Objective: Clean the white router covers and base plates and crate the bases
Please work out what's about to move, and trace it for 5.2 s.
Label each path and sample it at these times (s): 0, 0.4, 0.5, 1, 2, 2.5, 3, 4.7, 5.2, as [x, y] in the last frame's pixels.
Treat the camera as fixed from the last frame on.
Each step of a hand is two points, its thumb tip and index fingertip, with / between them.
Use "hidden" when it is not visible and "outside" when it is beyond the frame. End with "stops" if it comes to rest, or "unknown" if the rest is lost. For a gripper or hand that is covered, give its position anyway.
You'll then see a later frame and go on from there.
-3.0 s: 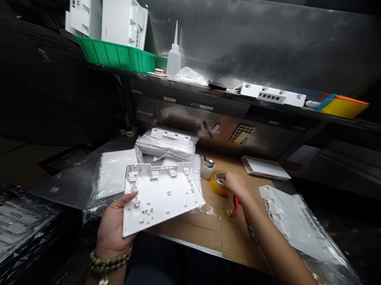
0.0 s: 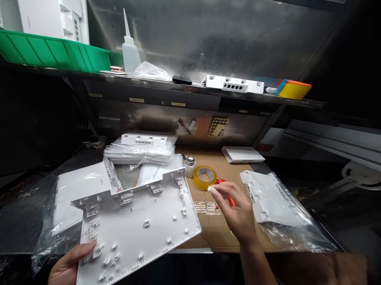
white Huawei router cover: [138, 226] [151, 231] [156, 233] [170, 221] [172, 206] [174, 206] [170, 203] [126, 221] outside
small white wipe: [211, 189] [202, 184] [202, 181] [167, 193] [183, 190] [184, 186] [171, 197] [204, 177] [204, 177]
red air blow gun: [227, 196] [227, 196] [227, 196] [227, 196] [227, 196] [227, 196] [227, 196] [232, 187] [206, 228]
right hand: [212, 192]/[209, 190] [206, 185]/[203, 182] [208, 185]/[205, 182] [175, 199]/[169, 192] [190, 195]/[188, 190] [188, 196]/[185, 193] [178, 201]/[176, 196] [234, 190]/[235, 193] unknown

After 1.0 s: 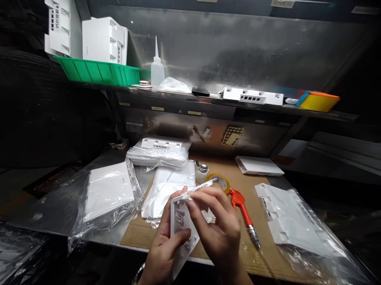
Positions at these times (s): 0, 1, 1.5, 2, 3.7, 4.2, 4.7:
white Huawei router cover: [186, 224] [188, 210] [190, 210] [187, 207] [145, 218] outside outside
small white wipe: [186, 196] [201, 195] [202, 192] [189, 200] [216, 186] stops
red air blow gun: [240, 204] [240, 204] [240, 204] [240, 204] [247, 200] [217, 240] outside
left hand: [190, 223]/[176, 195] [193, 219]/[179, 194] [193, 219]/[180, 195] [191, 220]/[178, 195] [75, 222]/[112, 200] outside outside
right hand: [194, 203]/[189, 196] [207, 201]/[206, 196] [205, 202]/[203, 199] [196, 206]/[195, 201] [248, 204]/[250, 208] unknown

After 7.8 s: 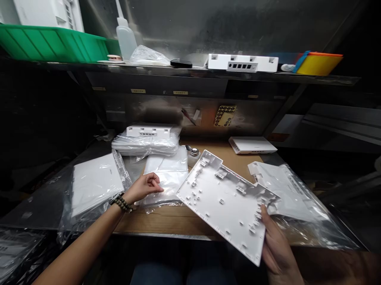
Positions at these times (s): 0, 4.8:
translucent squeeze bottle: [126, 42] [89, 37]
left hand: [164, 188]/[158, 184] [115, 45]/[96, 37]

